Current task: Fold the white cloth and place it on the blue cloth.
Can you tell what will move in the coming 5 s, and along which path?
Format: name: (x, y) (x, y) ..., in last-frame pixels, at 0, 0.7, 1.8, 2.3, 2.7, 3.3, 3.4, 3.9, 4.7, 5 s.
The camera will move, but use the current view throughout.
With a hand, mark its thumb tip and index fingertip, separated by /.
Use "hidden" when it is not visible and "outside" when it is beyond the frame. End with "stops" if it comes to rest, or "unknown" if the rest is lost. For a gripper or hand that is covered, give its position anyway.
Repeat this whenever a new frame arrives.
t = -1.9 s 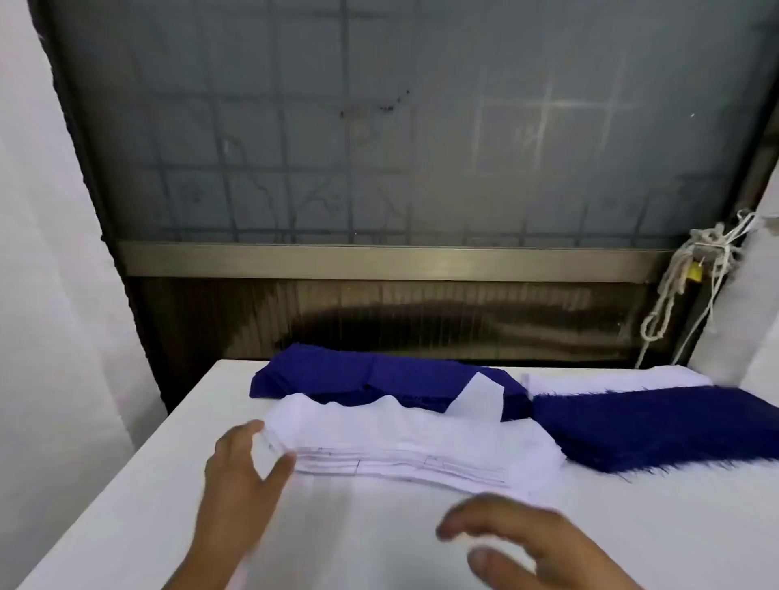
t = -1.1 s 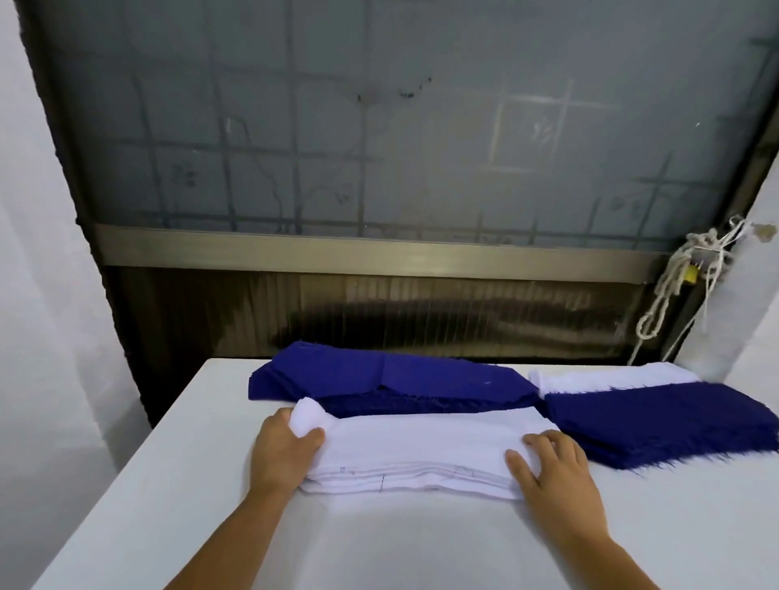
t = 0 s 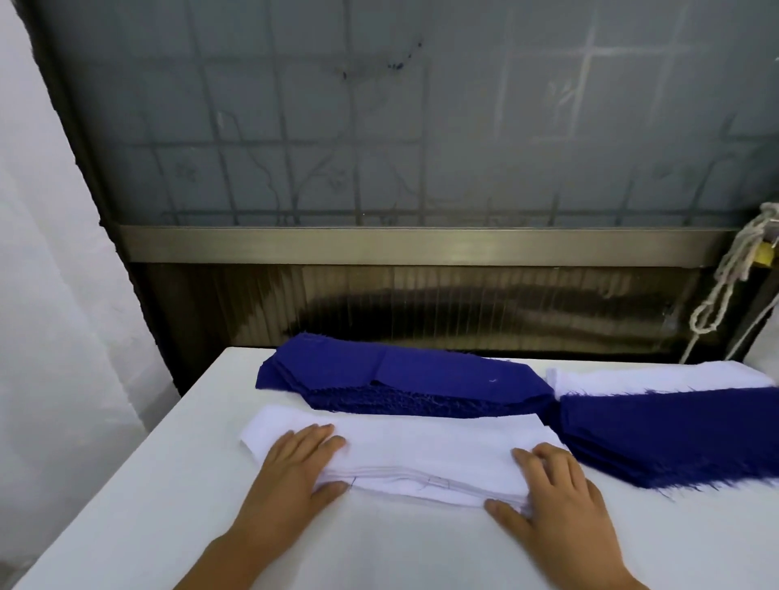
blue cloth piece: (404, 370) (404, 370) (404, 370) (404, 370) (404, 370) (411, 376) (411, 378) (411, 366) (430, 535) (431, 581)
left hand: (345, 483)/(346, 442) (323, 349)/(309, 345) (372, 465)/(381, 433) (369, 483)/(376, 450) (384, 388)/(379, 349) (369, 407)/(373, 398) (375, 406)/(375, 398) (337, 370)/(347, 361) (281, 546)/(292, 532) outside
right hand: (486, 506)/(514, 462) (483, 452)/(488, 454) (478, 478)/(482, 428) (503, 487)/(498, 459) (478, 393)/(472, 366) (491, 397)/(491, 393) (489, 396)/(487, 393) (502, 371)/(495, 375) (567, 556)/(562, 561) outside

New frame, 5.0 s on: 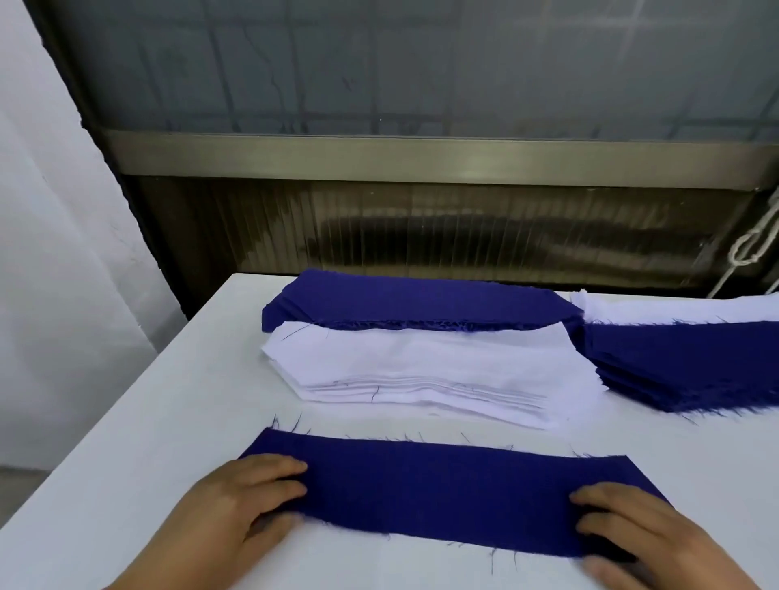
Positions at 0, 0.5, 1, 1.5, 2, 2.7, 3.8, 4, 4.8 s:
white cloth piece: (432, 358) (432, 358) (432, 358) (436, 359) (436, 355) (442, 477) (433, 295) (433, 263) (448, 422)
left hand: (302, 504)/(309, 510) (367, 403)/(373, 375) (414, 378)/(405, 350) (400, 375)/(400, 379) (372, 371)/(379, 369) (323, 432)/(337, 440) (334, 274)/(338, 280) (317, 261)/(321, 257) (312, 418)/(316, 423)
right hand: (584, 536)/(574, 540) (531, 402)/(522, 380) (514, 377)/(515, 377) (502, 399)/(503, 374) (529, 376)/(519, 383) (567, 438)/(569, 446) (532, 276)/(525, 281) (548, 260)/(541, 256) (611, 434)/(591, 442)

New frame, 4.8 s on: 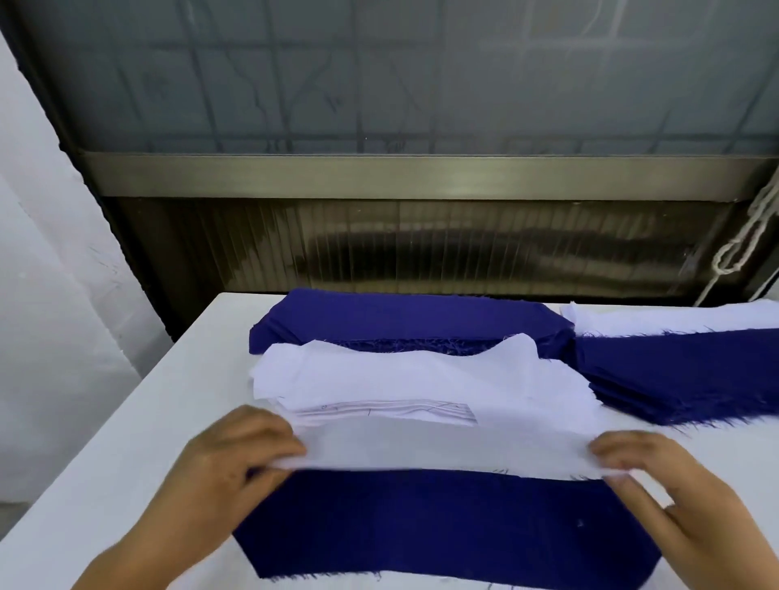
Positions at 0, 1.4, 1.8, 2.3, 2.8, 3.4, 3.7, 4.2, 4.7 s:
white cloth piece: (441, 446) (432, 515) (432, 515) (432, 515) (432, 515) (432, 515) (432, 515) hidden hidden
white cloth piece: (428, 375) (432, 374) (429, 377) (421, 371) (423, 362) (429, 333) (438, 369) (443, 517) (442, 521)
left hand: (300, 449)/(305, 454) (376, 398)/(370, 379) (379, 402)/(369, 378) (365, 386)/(370, 385) (361, 395)/(365, 385) (341, 364)/(343, 364) (317, 352)/(313, 347) (310, 482)/(301, 490) (320, 482)/(299, 489)
right hand: (606, 457)/(587, 465) (506, 402)/(509, 395) (544, 367)/(544, 382) (454, 392)/(452, 361) (497, 351)/(481, 346) (510, 298)/(502, 300) (542, 336)/(543, 342) (565, 495)/(575, 506) (569, 498)/(581, 510)

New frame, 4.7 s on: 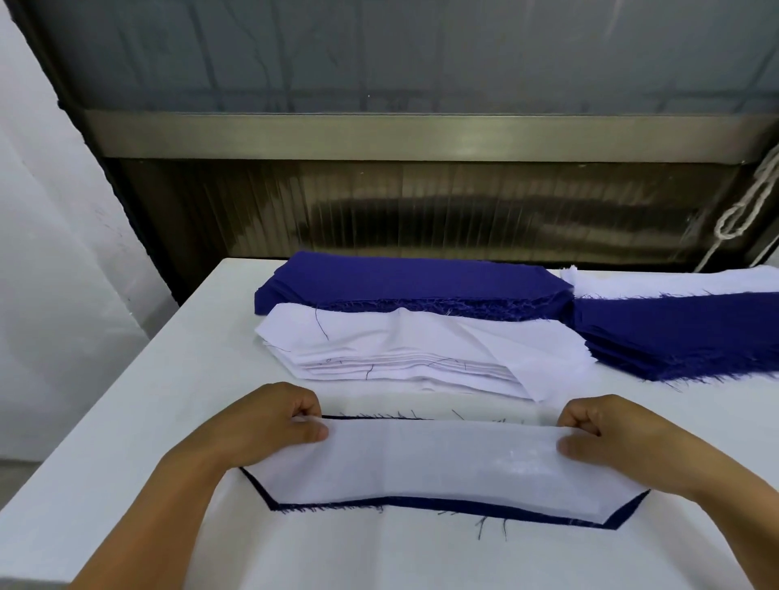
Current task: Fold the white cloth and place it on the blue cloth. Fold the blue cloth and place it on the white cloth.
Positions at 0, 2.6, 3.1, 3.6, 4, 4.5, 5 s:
white cloth piece: (441, 462) hidden hidden hidden hidden hidden (472, 449)
blue cloth piece: (414, 280) (414, 280) (414, 280) (418, 276) (425, 264) (450, 438) (454, 375)

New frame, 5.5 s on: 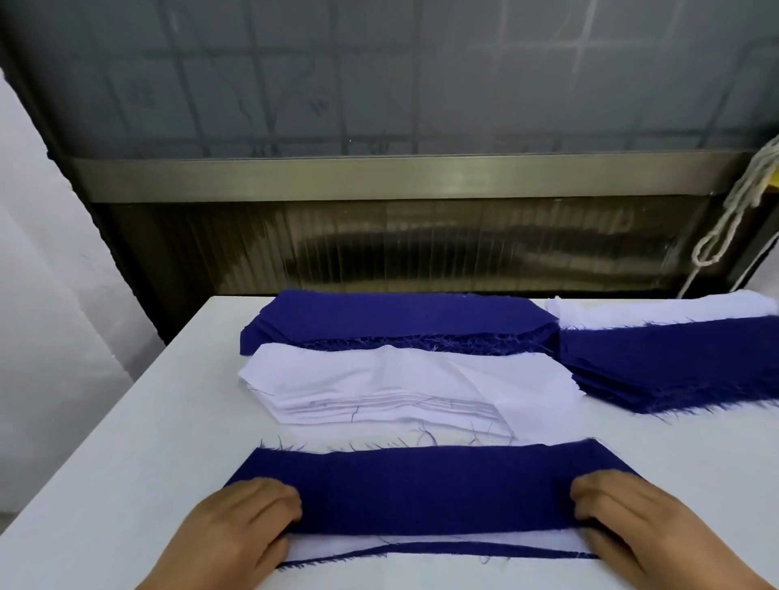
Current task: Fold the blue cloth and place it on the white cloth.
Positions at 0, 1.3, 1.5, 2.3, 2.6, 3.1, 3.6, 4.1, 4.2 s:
blue cloth piece: (402, 315) (402, 315) (402, 315) (407, 312) (407, 306) (430, 417) (435, 414) (433, 500) (432, 500)
left hand: (293, 508)/(297, 520) (344, 380)/(351, 368) (360, 324)/(364, 297) (351, 339)/(354, 340) (340, 321)/(351, 319) (308, 382)/(311, 382) (295, 396)/(302, 390) (286, 528)/(295, 526) (284, 519)/(297, 526)
right hand: (580, 505)/(575, 517) (501, 370)/(496, 359) (491, 334)/(485, 309) (494, 332)/(489, 333) (501, 330)/(495, 329) (551, 362)/(543, 367) (585, 397)/(578, 396) (589, 500)/(575, 513) (589, 500)/(576, 516)

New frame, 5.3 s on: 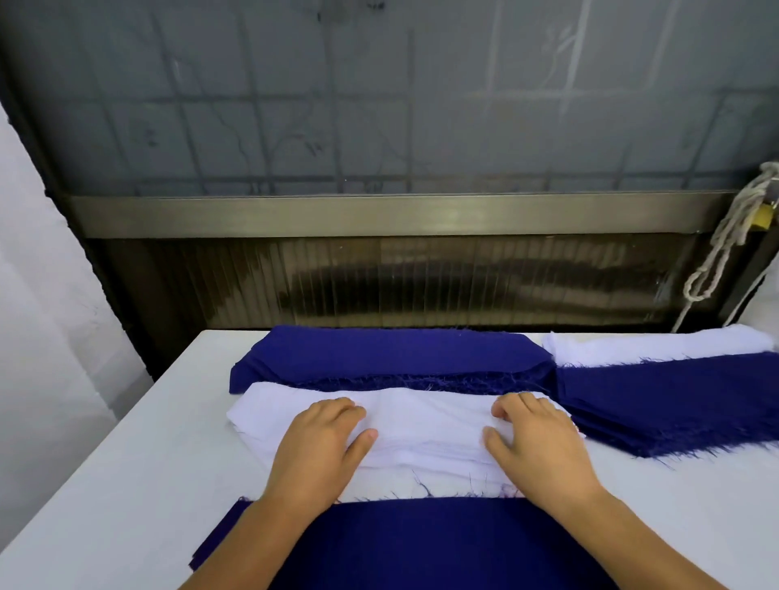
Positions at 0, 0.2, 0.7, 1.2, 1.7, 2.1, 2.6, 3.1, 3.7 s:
white cloth piece: (414, 418) (415, 421) (407, 418) (411, 418) (439, 526) (433, 470) (429, 553) (431, 543) (431, 543)
left hand: (372, 430)/(366, 405) (367, 446)/(357, 421) (348, 451)/(355, 429) (341, 445)/(342, 446) (310, 486)/(312, 482) (304, 484)/(308, 490) (291, 566)/outside (321, 512)/(319, 536) (340, 433)/(348, 436)
right hand: (487, 422)/(491, 409) (526, 410)/(524, 406) (478, 449)/(472, 431) (487, 441)/(484, 447) (547, 486)/(542, 483) (577, 473)/(562, 478) (580, 559)/(572, 585) (552, 540)/(552, 544) (488, 459)/(483, 449)

